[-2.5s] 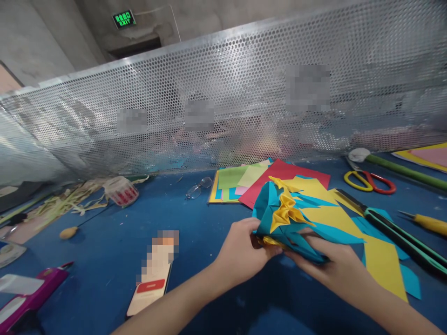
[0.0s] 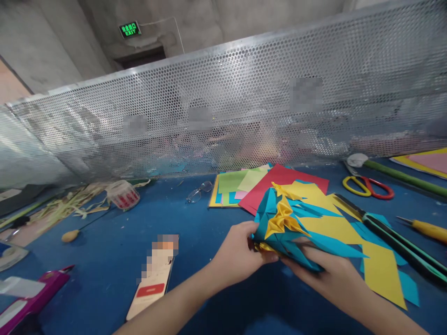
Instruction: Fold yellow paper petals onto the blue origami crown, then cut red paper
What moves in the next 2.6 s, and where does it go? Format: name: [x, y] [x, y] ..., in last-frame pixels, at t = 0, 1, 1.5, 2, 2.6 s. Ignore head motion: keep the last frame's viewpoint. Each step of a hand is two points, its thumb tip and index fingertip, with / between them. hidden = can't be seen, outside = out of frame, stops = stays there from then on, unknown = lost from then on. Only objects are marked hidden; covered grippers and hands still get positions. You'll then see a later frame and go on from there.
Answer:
blue and yellow origami crown: [290, 224] [283, 221] [256, 200] [234, 184] [227, 230]
large yellow paper sheet: [320, 205] [320, 205] [320, 205] [312, 215] [312, 205]
left hand: [281, 260]/[274, 249] [273, 245]/[268, 229] unknown
right hand: [288, 255]/[285, 255] [288, 254]/[282, 237] [293, 233]/[299, 214] [296, 234]/[298, 230] [297, 225]/[299, 216]

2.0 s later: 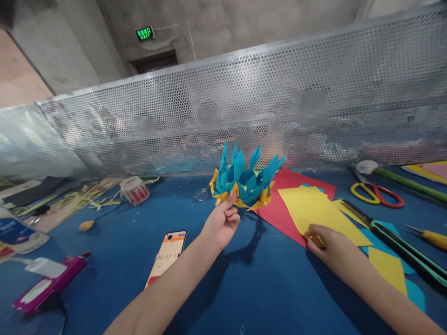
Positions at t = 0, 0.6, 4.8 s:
blue and yellow origami crown: [243, 184] [235, 227] [232, 224]
red paper sheet: [283, 205] [283, 205] [305, 305]
large yellow paper sheet: [318, 214] [319, 205] [315, 204]
left hand: [226, 187]/[232, 188] [225, 243]/[222, 246] [266, 321]/[284, 290]
right hand: [301, 237]/[303, 233] [302, 228]/[305, 219] unknown

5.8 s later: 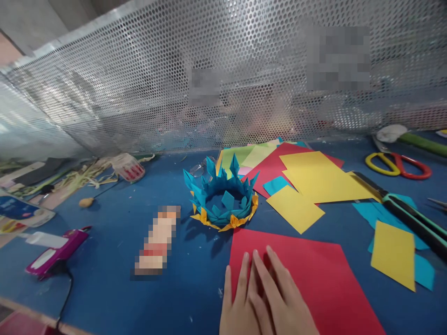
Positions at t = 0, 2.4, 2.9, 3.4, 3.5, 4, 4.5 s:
red paper sheet: [300, 283] [300, 294] [300, 295] [308, 307] [303, 302] [304, 306] [300, 301]
black and green utility knife: [405, 212] [436, 224] [425, 212] outside outside outside outside
left hand: [251, 296]/[277, 265] [281, 322]/[263, 231] [270, 293]/[270, 243] [254, 267]/[253, 269] [256, 266]/[257, 267] [288, 285]/[322, 283] [336, 324]/[345, 279]

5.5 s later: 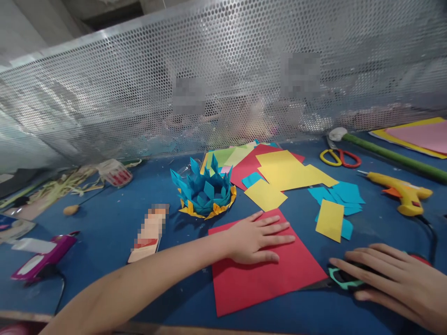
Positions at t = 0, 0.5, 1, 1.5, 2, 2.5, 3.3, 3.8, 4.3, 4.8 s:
red paper sheet: [264, 261] [263, 259] [262, 259] [261, 259] [262, 258] [264, 257] [263, 258] [262, 259] [260, 266] [255, 256]
black and green utility knife: [353, 278] [331, 279] [313, 281] [302, 286] [287, 289] [278, 297] [270, 303] [301, 310] [318, 251] [332, 205]
right hand: [354, 294]/[328, 263] [335, 291]/[318, 268] [320, 293]/[309, 275] [308, 300]/[295, 278] [293, 306]/[275, 281] [292, 314]/[278, 305] [279, 317]/[265, 296] [305, 324]/[286, 297] unknown

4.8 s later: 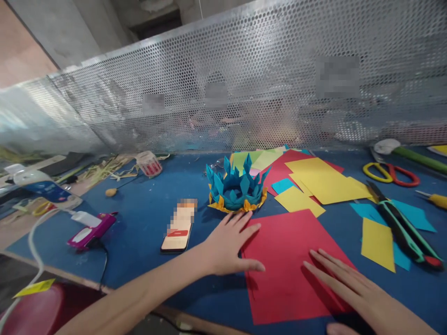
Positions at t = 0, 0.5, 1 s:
blue and yellow origami crown: [237, 191] [228, 188] [229, 184]
left hand: [267, 277]/[259, 225] [237, 220]/[232, 212] [225, 201]/[222, 199]
right hand: [324, 323]/[306, 269] [334, 304]/[308, 279] [332, 303]/[311, 279]

